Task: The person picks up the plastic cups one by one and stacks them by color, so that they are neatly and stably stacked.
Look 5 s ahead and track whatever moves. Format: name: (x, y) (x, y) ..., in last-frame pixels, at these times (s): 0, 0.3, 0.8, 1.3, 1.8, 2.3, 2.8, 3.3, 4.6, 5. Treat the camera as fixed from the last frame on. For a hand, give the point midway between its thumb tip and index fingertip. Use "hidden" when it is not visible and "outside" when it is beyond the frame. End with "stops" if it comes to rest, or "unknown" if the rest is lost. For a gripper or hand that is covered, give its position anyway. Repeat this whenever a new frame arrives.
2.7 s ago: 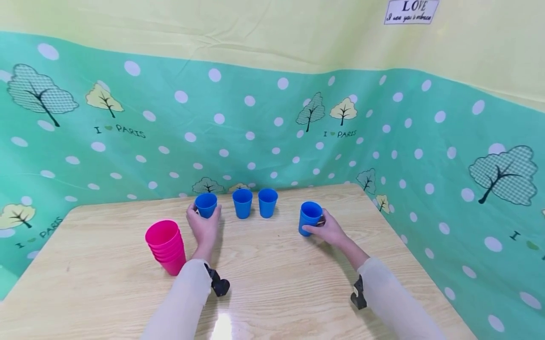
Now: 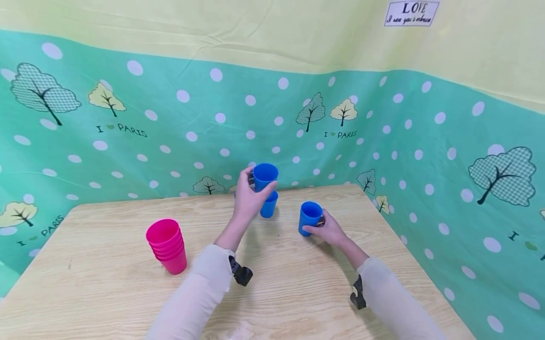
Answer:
blue plastic cup: (265, 178) (277, 181) (295, 187) (310, 191) (315, 201) (312, 207) stops
left hand: (261, 174) (274, 177) (293, 183) (307, 187) (312, 196) (309, 203) (306, 209) (302, 210) (256, 206) (244, 208)

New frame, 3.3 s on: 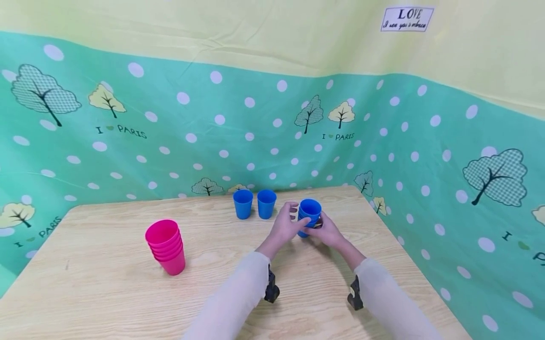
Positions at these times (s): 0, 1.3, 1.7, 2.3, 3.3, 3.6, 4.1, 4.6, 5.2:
blue plastic cup: (243, 204) (243, 204) (243, 204) (243, 204) (244, 202) (244, 202) (243, 202) (245, 197) (254, 187)
left hand: (301, 211) (255, 207) (243, 209) (232, 206) (237, 201) (239, 200) (237, 199) (240, 194) (249, 185)

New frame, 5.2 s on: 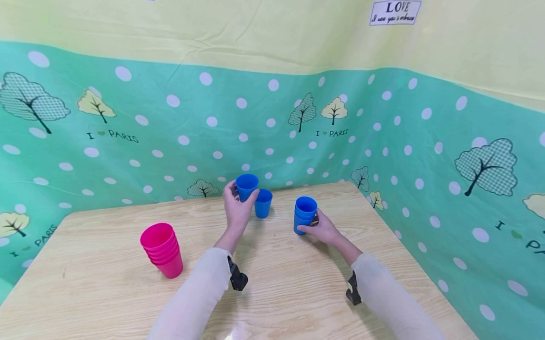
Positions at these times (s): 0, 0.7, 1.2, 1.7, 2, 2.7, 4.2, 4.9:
blue plastic cup: (247, 187) (261, 183) (277, 181) (294, 184) (300, 188) hidden (306, 207) (306, 206)
left hand: (242, 185) (257, 179) (273, 178) (290, 181) (297, 185) unknown

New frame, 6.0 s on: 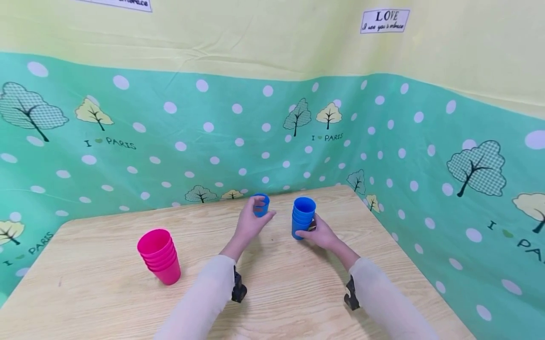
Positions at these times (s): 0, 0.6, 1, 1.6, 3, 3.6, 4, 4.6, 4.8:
left hand: (266, 206) (250, 206) (249, 206) (252, 207) (255, 207) (256, 206) (254, 206) (253, 197) (257, 193)

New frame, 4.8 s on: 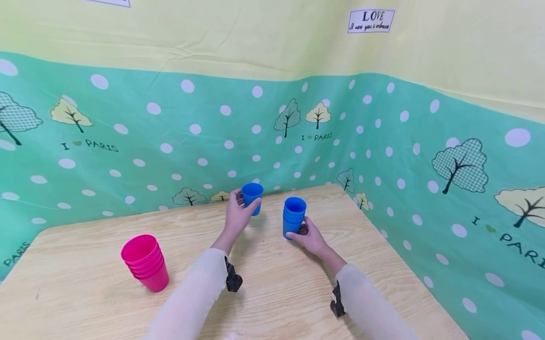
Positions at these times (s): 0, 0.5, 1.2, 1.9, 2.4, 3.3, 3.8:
blue plastic cup: (252, 198) (269, 189) (293, 187) (297, 194) (296, 199) (295, 206) (294, 207)
left hand: (247, 194) (264, 186) (288, 184) (292, 191) (292, 197) (291, 204) (289, 206)

